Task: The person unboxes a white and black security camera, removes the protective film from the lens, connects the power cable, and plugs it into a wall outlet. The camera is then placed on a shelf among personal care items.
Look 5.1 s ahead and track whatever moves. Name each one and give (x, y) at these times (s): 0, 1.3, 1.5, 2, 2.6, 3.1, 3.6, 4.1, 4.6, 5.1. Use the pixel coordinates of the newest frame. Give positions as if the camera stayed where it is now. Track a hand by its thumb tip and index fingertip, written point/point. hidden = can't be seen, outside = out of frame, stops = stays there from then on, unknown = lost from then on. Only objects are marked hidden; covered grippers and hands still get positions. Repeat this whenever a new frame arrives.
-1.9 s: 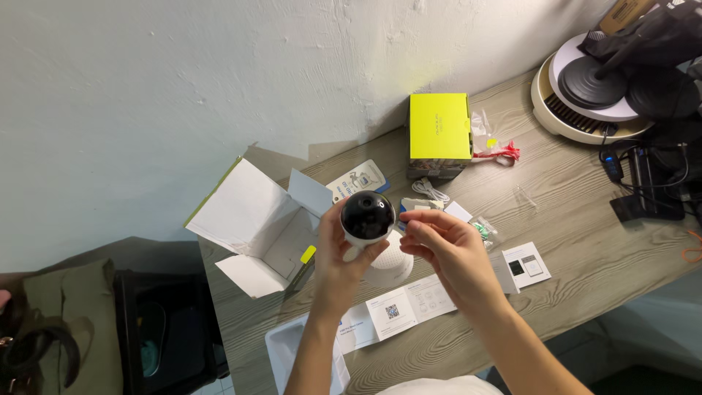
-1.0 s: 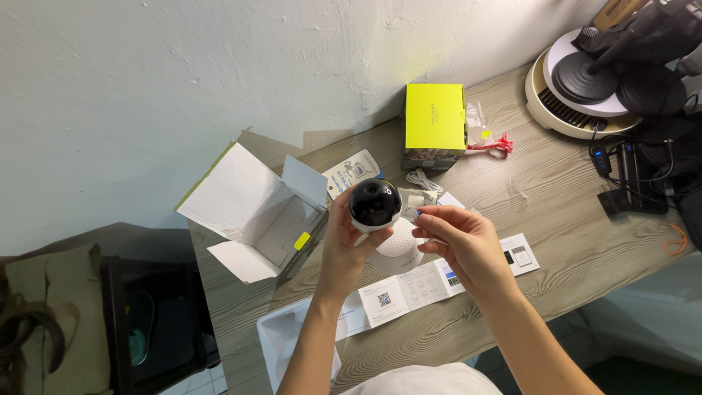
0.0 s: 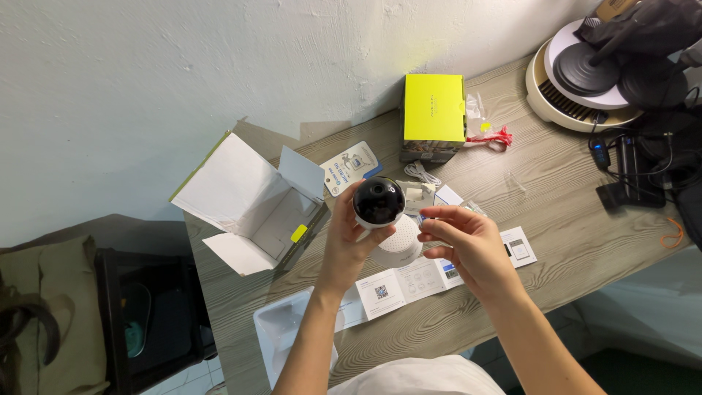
white and black security camera: (386, 218) (390, 228) (385, 231) (385, 232) (383, 235) (384, 233) (385, 236) (375, 224) (376, 229) (374, 234)
small blue microSD card: (421, 218) (411, 239) (404, 237) (404, 238) (401, 239) (402, 234) (400, 238) (398, 230) stops
left hand: (395, 231)/(366, 184) (403, 252)/(377, 193) (396, 248)/(371, 192) (396, 252)/(370, 190) (394, 251)/(371, 192) (394, 246)/(372, 190) (393, 249)/(376, 192) (388, 241)/(360, 184) stops
right hand: (430, 224)/(423, 214) (419, 234)/(432, 226) (417, 237)/(415, 225) (412, 242)/(410, 222) (407, 242)/(405, 206) (405, 241)/(406, 202) (404, 238)/(404, 203) (403, 230)/(399, 236) (404, 242)/(407, 234) (399, 250)/(400, 239)

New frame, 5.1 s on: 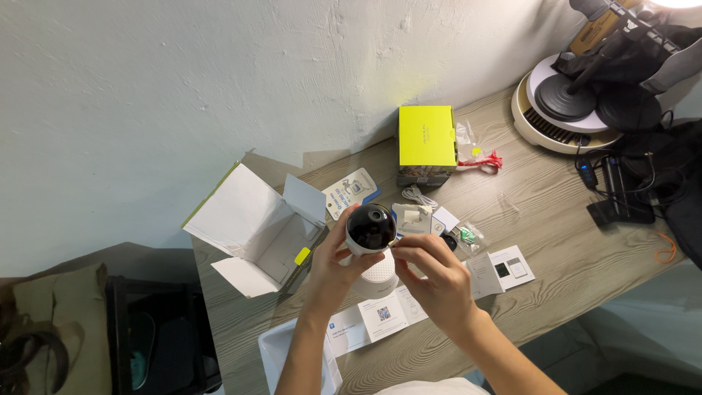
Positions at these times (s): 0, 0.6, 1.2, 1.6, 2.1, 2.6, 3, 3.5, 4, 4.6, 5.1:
white and black security camera: (373, 247) (383, 256) (379, 259) (378, 267) (377, 257) (379, 256) (379, 254) (380, 255) (376, 255) (378, 257) (374, 247)
left hand: (384, 255)/(359, 204) (390, 268)/(374, 213) (381, 266)/(373, 217) (384, 276)/(374, 222) (383, 267)/(367, 215) (387, 266)/(366, 212) (388, 267)/(367, 212) (389, 267)/(369, 214) (386, 265)/(365, 211) (388, 268)/(367, 216) (381, 253)/(363, 205)
right hand: (396, 261)/(397, 251) (397, 270)/(400, 215) (392, 262)/(386, 215) (391, 267)/(388, 225) (394, 262)/(392, 217) (390, 261)/(389, 213) (393, 262)/(390, 213) (397, 265)/(390, 218) (391, 260)/(386, 213) (396, 261)/(389, 218) (390, 253)/(387, 208)

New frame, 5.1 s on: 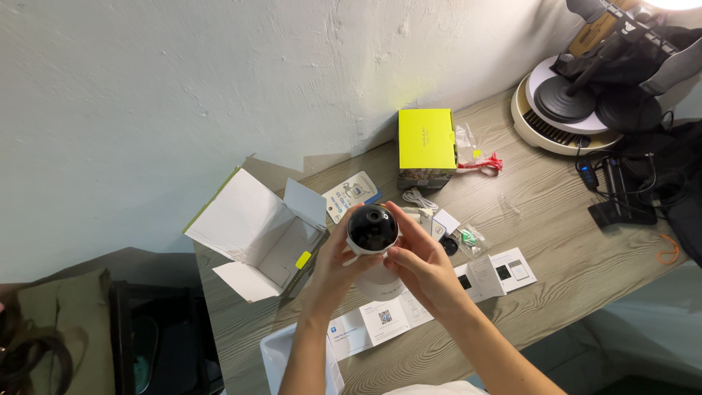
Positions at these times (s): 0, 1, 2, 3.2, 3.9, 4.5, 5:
white and black security camera: (375, 248) (362, 247) (360, 248) (341, 256) stops
white USB power cable: (418, 198) (418, 198) (418, 198) (425, 194) (367, 257) (346, 257) (366, 263)
left hand: (382, 254)/(364, 206) (379, 260)/(354, 225) (366, 263)/(359, 222) (346, 272)/(324, 239) (384, 240)/(392, 238) (370, 239)/(386, 231) (389, 250)/(388, 245)
right hand: (391, 254)/(388, 209) (444, 264)/(439, 255) (449, 249)/(448, 234) (440, 209)/(447, 203) (407, 250)/(402, 229) (411, 236)/(406, 229) (405, 239)/(397, 231)

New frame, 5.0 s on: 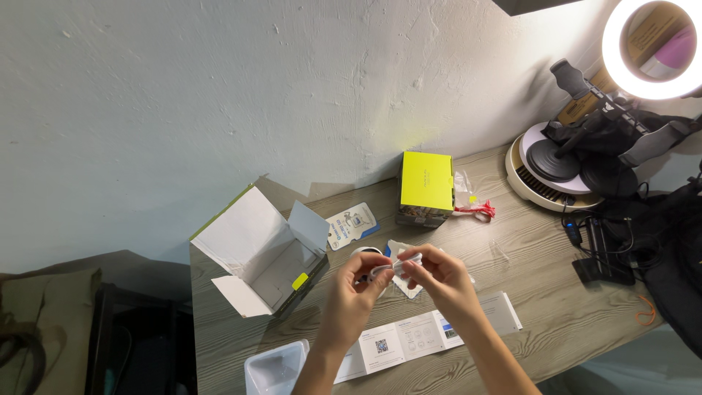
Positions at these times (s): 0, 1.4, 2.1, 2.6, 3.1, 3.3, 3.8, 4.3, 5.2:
white USB power cable: (397, 268) (387, 251) (380, 255) (391, 248) (387, 253) (390, 251) (386, 255) (379, 259) (385, 269)
thin white twist tie: hidden hidden hidden hidden hidden (399, 256) (394, 262) (388, 266) (397, 270)
left hand: (391, 272)/(390, 267) (387, 260)/(390, 248) (375, 247)/(379, 258) (392, 257)/(389, 247) (390, 251)/(380, 256) (393, 250)/(387, 238) (390, 254)/(392, 245) (371, 242)/(384, 241) (382, 263)/(396, 267)
right hand: (405, 264)/(398, 256) (397, 259)/(390, 268) (389, 263)/(390, 257) (401, 254)/(396, 266) (396, 272)/(402, 264) (397, 257)/(399, 260) (398, 261)/(396, 262) (393, 272)/(396, 267) (403, 258)/(401, 263)

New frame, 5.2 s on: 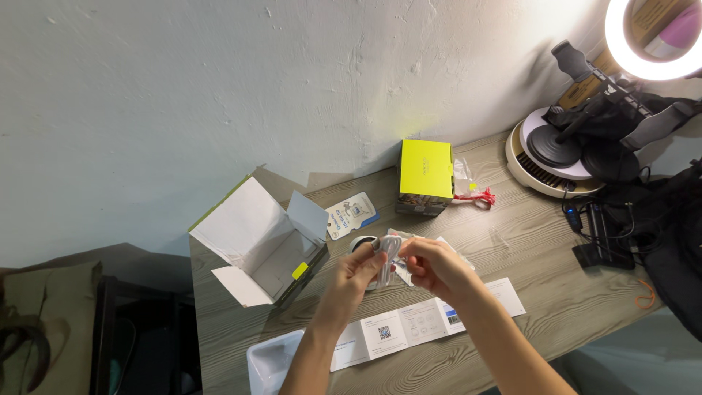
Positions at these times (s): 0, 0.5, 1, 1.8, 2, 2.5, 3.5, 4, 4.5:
white USB power cable: (386, 259) (384, 276) (383, 266) (327, 272) (360, 276) (350, 262) (425, 266) (383, 294) (382, 284)
white USB power adapter: (445, 249) (445, 249) (445, 249) (445, 249) (445, 249) (445, 249) (445, 249) (445, 249) (423, 266)
thin white twist tie: (398, 260) (409, 255) (410, 297) stops
left hand: (383, 253)/(397, 257) (382, 272)/(388, 265) (381, 262)/(380, 248) (270, 220)/(280, 217) (314, 219)/(328, 215) (242, 244)/(231, 254) (433, 316)/(428, 317) (392, 303)/(381, 282) (391, 241)/(406, 243)
right hand: (404, 248)/(402, 254) (416, 254)/(417, 258) (415, 254)/(398, 245) (421, 269)/(410, 265) (400, 256)/(384, 246) (498, 220)/(491, 223) (452, 170)/(430, 171) (466, 172)/(451, 186) (414, 230)/(408, 228)

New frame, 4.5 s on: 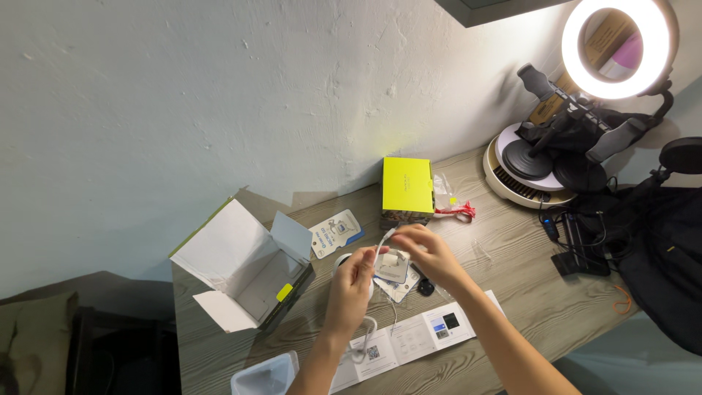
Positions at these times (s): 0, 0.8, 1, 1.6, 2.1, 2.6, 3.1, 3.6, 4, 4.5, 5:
white USB power cable: (369, 296) (336, 329) (327, 327) (355, 309) (371, 313) (378, 316) (365, 317) (371, 316) (375, 326) (369, 324) (344, 321)
white USB power adapter: (410, 274) (385, 296) (389, 291) (409, 269) (410, 283) (410, 262) (404, 262) (402, 264) (396, 262) (395, 269) (431, 256)
left hand: (375, 253)/(390, 255) (292, 257)/(303, 276) (297, 265)/(302, 288) (352, 278)/(354, 268) (356, 266)/(363, 259) (371, 277)/(374, 275) (371, 274)/(369, 270) (386, 291)/(383, 295) (384, 285)/(380, 298) (375, 275)/(377, 288) (271, 263)/(284, 263)
right hand: (398, 241)/(393, 239) (384, 308)/(379, 292) (344, 335)/(331, 323) (363, 285)/(369, 285) (414, 274)/(406, 253) (423, 261)/(404, 244) (407, 262)/(393, 249) (403, 268)/(396, 249) (394, 268)/(391, 265) (397, 267)/(390, 263) (425, 255)/(431, 250)

